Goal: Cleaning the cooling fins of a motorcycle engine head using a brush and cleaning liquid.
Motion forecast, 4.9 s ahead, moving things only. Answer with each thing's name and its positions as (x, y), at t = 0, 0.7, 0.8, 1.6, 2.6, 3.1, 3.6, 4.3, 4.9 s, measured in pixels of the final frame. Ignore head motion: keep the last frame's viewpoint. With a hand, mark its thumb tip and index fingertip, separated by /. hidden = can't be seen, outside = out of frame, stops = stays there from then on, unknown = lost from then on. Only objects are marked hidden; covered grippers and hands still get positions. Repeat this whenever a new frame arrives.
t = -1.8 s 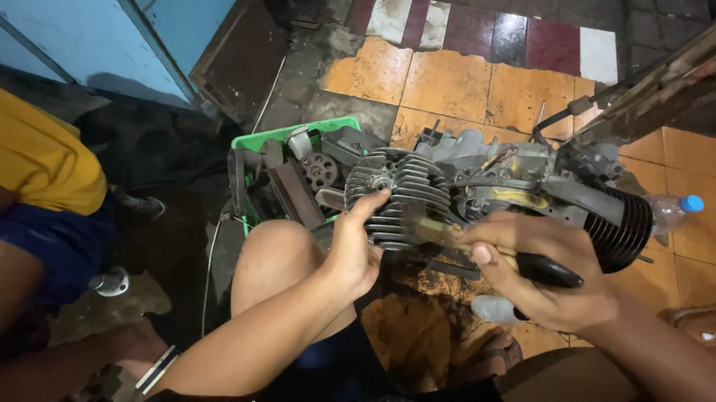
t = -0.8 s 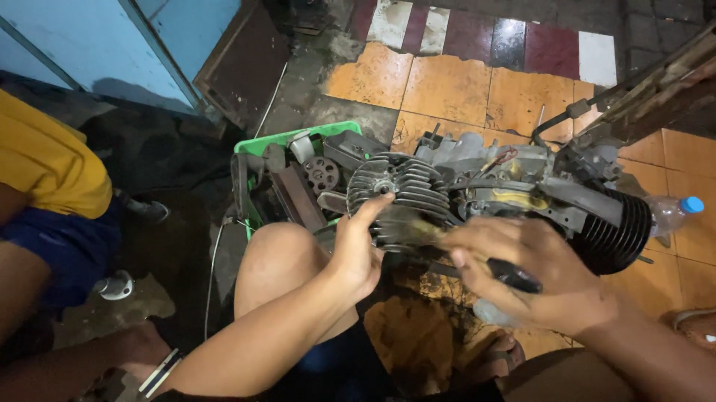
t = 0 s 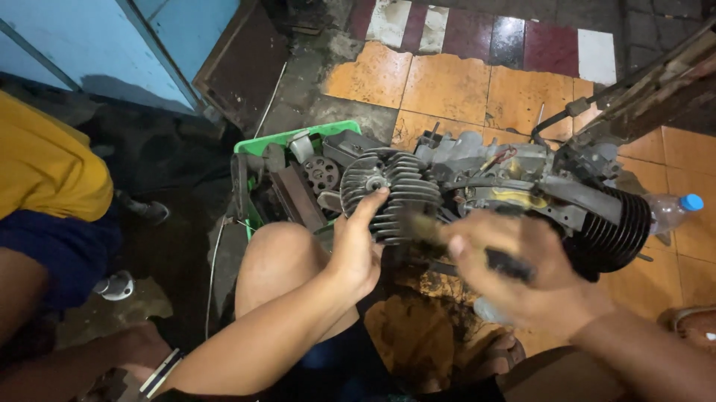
finned metal cylinder head: (389, 199) (391, 200) (391, 198) (397, 201) (398, 200) (404, 204) (408, 202) (405, 202) (398, 199)
black-handled paintbrush: (464, 243) (470, 239) (500, 199) (504, 206) (497, 208) (498, 213) (485, 222) (464, 240) (479, 211)
left hand: (385, 191)/(381, 192) (388, 192)/(384, 192) (387, 192)/(388, 190) (387, 196)/(393, 192) (391, 199)/(396, 195) (398, 203)/(406, 197) (406, 201)/(396, 193) (407, 199)/(396, 196) (398, 189)/(394, 196)
right hand: (452, 248)/(437, 235) (465, 247)/(447, 232) (497, 217)/(488, 206) (505, 201)/(489, 202) (492, 210)/(490, 229) (489, 212)/(495, 233) (472, 225)/(474, 232) (461, 237)/(455, 243) (475, 221)/(472, 227)

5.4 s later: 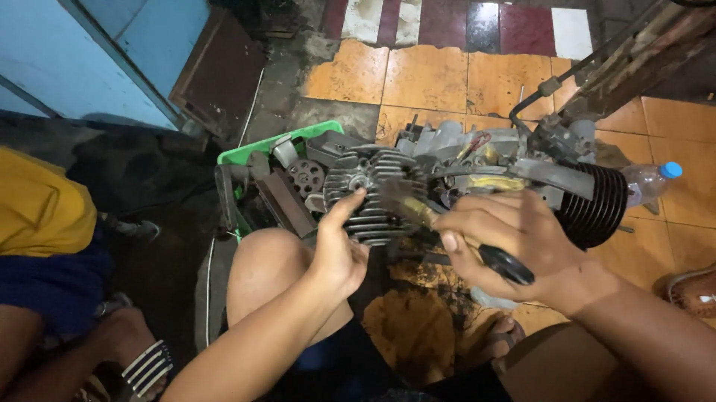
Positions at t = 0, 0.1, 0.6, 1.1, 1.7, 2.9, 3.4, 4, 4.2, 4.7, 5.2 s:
finned metal cylinder head: (371, 195) (368, 194) (361, 185) (364, 188) (360, 184) (362, 185) (363, 185) (375, 193) (366, 191) (407, 217) (626, 232)
black-handled paintbrush: (453, 232) (463, 211) (466, 203) (466, 207) (482, 198) (477, 206) (551, 166) (542, 223) (530, 246) (507, 286) (492, 312)
left hand: (358, 189)/(361, 193) (354, 189)/(358, 190) (343, 184)/(346, 183) (347, 188)/(351, 186) (340, 185)/(343, 183) (343, 191)/(349, 186) (346, 191)/(353, 183) (354, 201)/(364, 189) (353, 196)/(352, 170) (401, 220)/(399, 208) (615, 246)/(604, 213)
right hand: (448, 233)/(432, 233) (458, 229)/(443, 231) (464, 205)/(451, 204) (465, 200)/(449, 209) (481, 181)/(462, 190) (478, 190)/(458, 201) (557, 148)/(544, 167) (553, 227)/(533, 222) (442, 289)/(440, 282) (425, 323)/(405, 301) outside

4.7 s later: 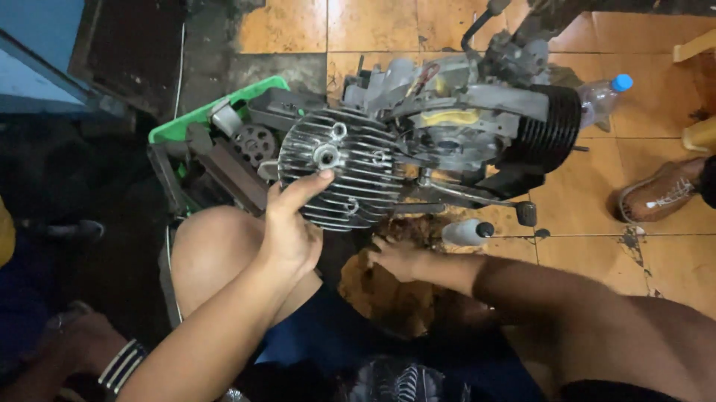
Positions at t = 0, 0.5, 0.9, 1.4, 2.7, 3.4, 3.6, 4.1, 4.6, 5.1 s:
finned metal cylinder head: (340, 170) (571, 148) outside outside (664, 154) (615, 134) (600, 137) (602, 140) (597, 139) (591, 140)
black-handled paintbrush: (457, 226) (449, 254) stops
left hand: (332, 174)/(330, 161) (561, 166)/(549, 131) outside outside (626, 149)/(594, 149) (583, 162)/(574, 158) (556, 167)/(546, 179) (565, 165)/(546, 178) (559, 167)/(549, 163) (559, 169)/(547, 172)
right hand: (395, 274)/(374, 256) outside/(708, 170) outside outside outside (636, 110)/(642, 100) (613, 114)/(628, 99) (598, 118)/(624, 102) (601, 120)/(628, 99) (594, 122)/(615, 102)

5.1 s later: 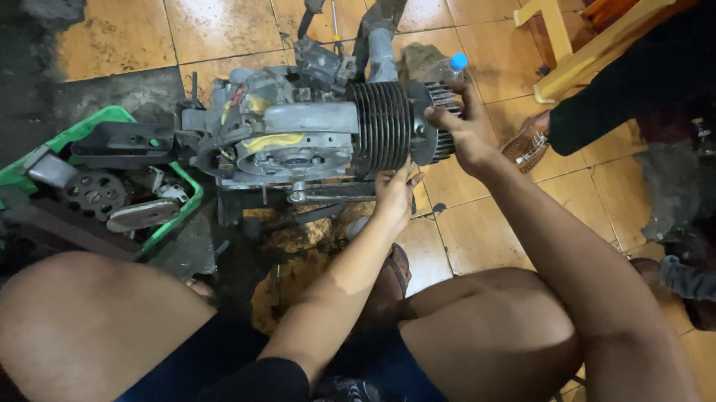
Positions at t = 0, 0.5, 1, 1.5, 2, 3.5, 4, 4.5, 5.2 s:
left hand: (414, 155)/(406, 160) (416, 162)/(407, 163) (414, 155)/(409, 156) (414, 168)/(407, 167) (390, 146)/(400, 148) (368, 140)/(358, 153) (370, 149)/(369, 150) (375, 152)/(374, 154) (375, 154)/(374, 147)
right hand: (425, 107)/(442, 84) (430, 106)/(450, 83) (425, 104)/(441, 88) (427, 92)/(442, 76) (436, 88)/(438, 89) (430, 82)/(418, 94) (420, 92)/(429, 92) (424, 87)/(431, 86) (429, 85)/(434, 94)

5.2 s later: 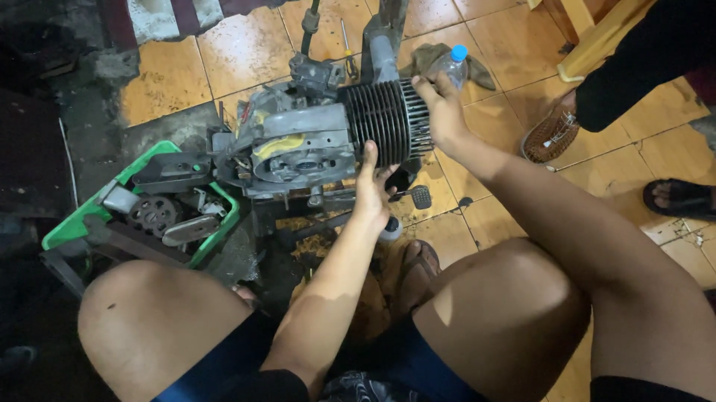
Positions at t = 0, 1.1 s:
right hand: (416, 78)/(423, 86) (450, 82)/(453, 84)

